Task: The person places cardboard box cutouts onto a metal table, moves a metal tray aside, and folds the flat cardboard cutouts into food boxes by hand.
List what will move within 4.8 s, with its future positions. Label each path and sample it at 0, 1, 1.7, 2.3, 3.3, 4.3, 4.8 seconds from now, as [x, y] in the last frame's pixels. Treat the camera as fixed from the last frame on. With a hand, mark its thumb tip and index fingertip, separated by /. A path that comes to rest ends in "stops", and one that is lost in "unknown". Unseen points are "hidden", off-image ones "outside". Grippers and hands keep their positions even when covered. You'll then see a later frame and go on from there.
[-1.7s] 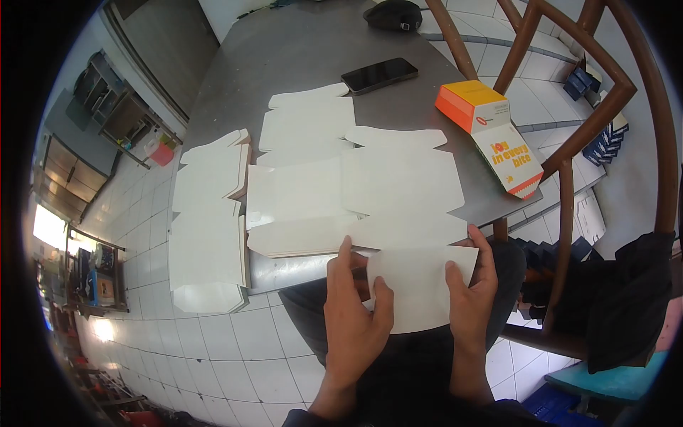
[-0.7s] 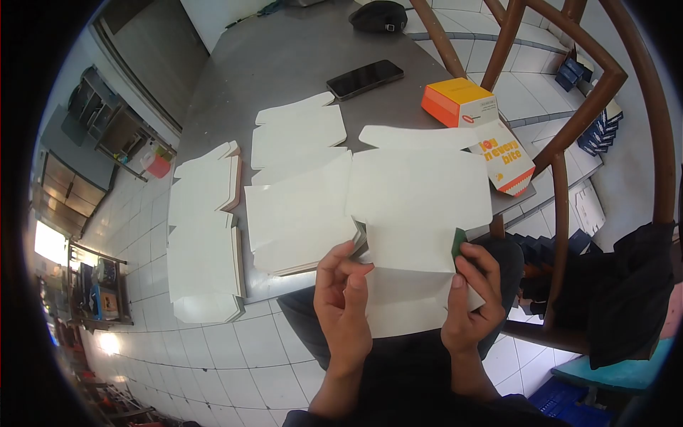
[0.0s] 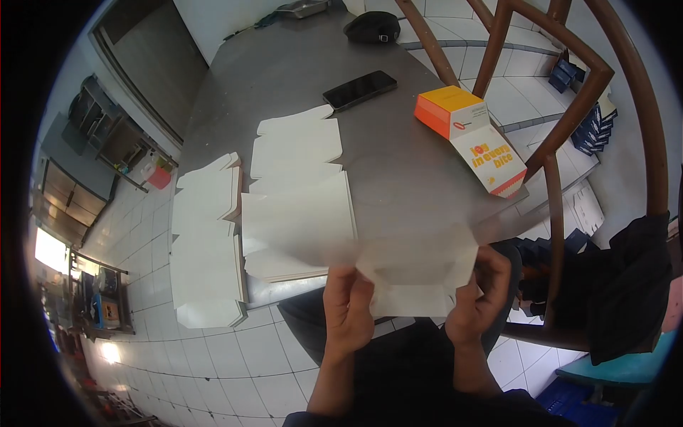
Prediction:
printed cardboard food box cutout: [414, 272] [300, 300] [313, 327] [413, 297] [423, 259] [446, 277] [435, 309]
left hand: [366, 276]/[373, 255] [304, 299]/[330, 260] [338, 319]/[327, 280] [390, 332]/[370, 309] [391, 288]/[375, 268] [378, 296]/[369, 286] [389, 290]/[368, 286]
right hand: [459, 274]/[472, 239] [376, 318]/[353, 280] [378, 314]/[376, 301] [394, 296]/[396, 254] [419, 287]/[421, 261] [401, 296]/[410, 280] [410, 306]/[427, 276]

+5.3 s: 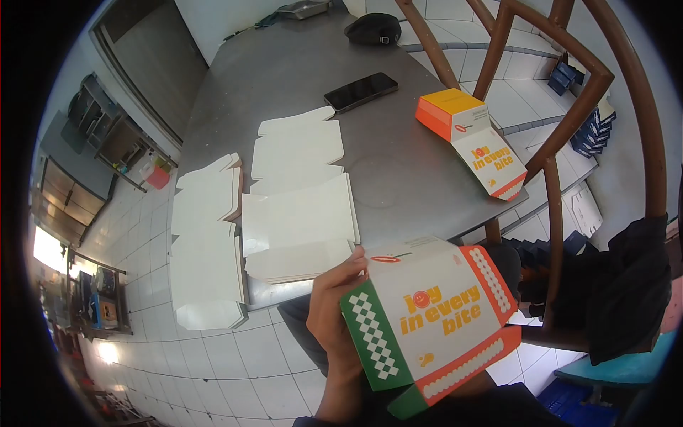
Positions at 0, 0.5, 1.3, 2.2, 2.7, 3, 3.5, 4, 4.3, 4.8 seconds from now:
printed cardboard food box cutout: [429, 310] [402, 295] [409, 291] [403, 320] [391, 325] [385, 331] [383, 323] [368, 305] [363, 310] [366, 312]
left hand: [384, 283]/[367, 279] [360, 295]/[328, 269] [377, 283]/[366, 275] [376, 295]/[318, 257] [361, 290]/[307, 251] [356, 286]/[336, 248] [379, 288]/[356, 285] [397, 314]/[385, 309] [390, 318]/[380, 309] [373, 305]/[372, 298]
right hand: [405, 307]/[432, 267] [451, 302]/[496, 247] [459, 265]/[424, 253] [414, 292]/[406, 273] [396, 285]/[396, 235] [395, 286]/[391, 246] [394, 305]/[380, 281] [404, 308]/[405, 297] [397, 317]/[396, 308] [390, 312]/[388, 301]

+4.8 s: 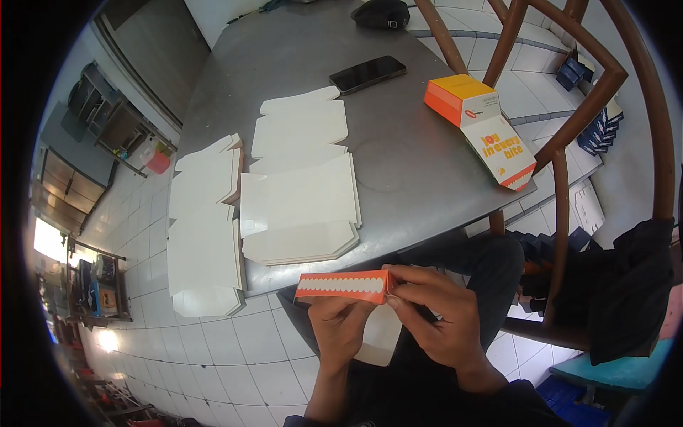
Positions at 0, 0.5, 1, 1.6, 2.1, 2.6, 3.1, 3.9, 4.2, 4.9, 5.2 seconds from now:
printed cardboard food box cutout: [368, 301] [371, 295] [405, 287] [403, 289] [405, 298] [412, 288] [411, 293] [408, 286] [410, 281] [424, 278] [420, 286]
left hand: [376, 293]/[375, 287] [385, 292]/[382, 278] [374, 327]/[364, 312] [379, 294]/[373, 261] [379, 292]/[375, 279] [390, 302]/[386, 291] [379, 283]/[374, 274] [372, 276]/[363, 269] [380, 295]/[382, 285] [410, 296]/[407, 287] [396, 293]/[392, 282]
right hand: [394, 301]/[393, 290] [399, 301]/[400, 286] [453, 257]/[459, 254] [406, 297]/[410, 281] [417, 287]/[423, 279] [405, 297]/[407, 284] [399, 302]/[403, 290] [396, 298]/[398, 285] [402, 291]/[404, 279] [409, 294]/[416, 280] [411, 297]/[411, 282]

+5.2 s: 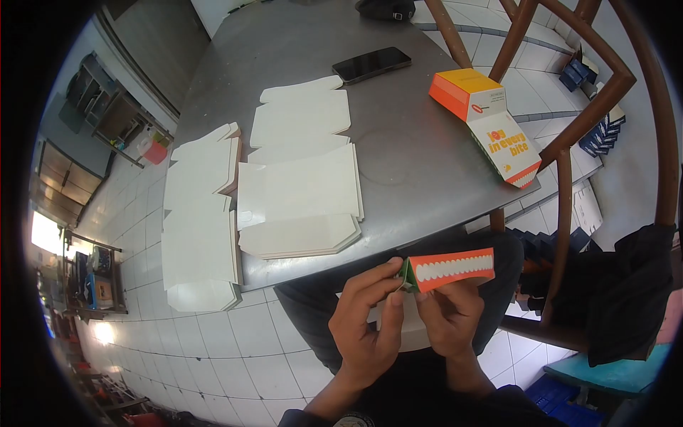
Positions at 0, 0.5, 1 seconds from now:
left hand: [399, 290]/[396, 279] [411, 304]/[405, 290] [412, 297]/[409, 293]
right hand: [415, 295]/[415, 280] [432, 311]/[437, 288] [420, 298]/[426, 285]

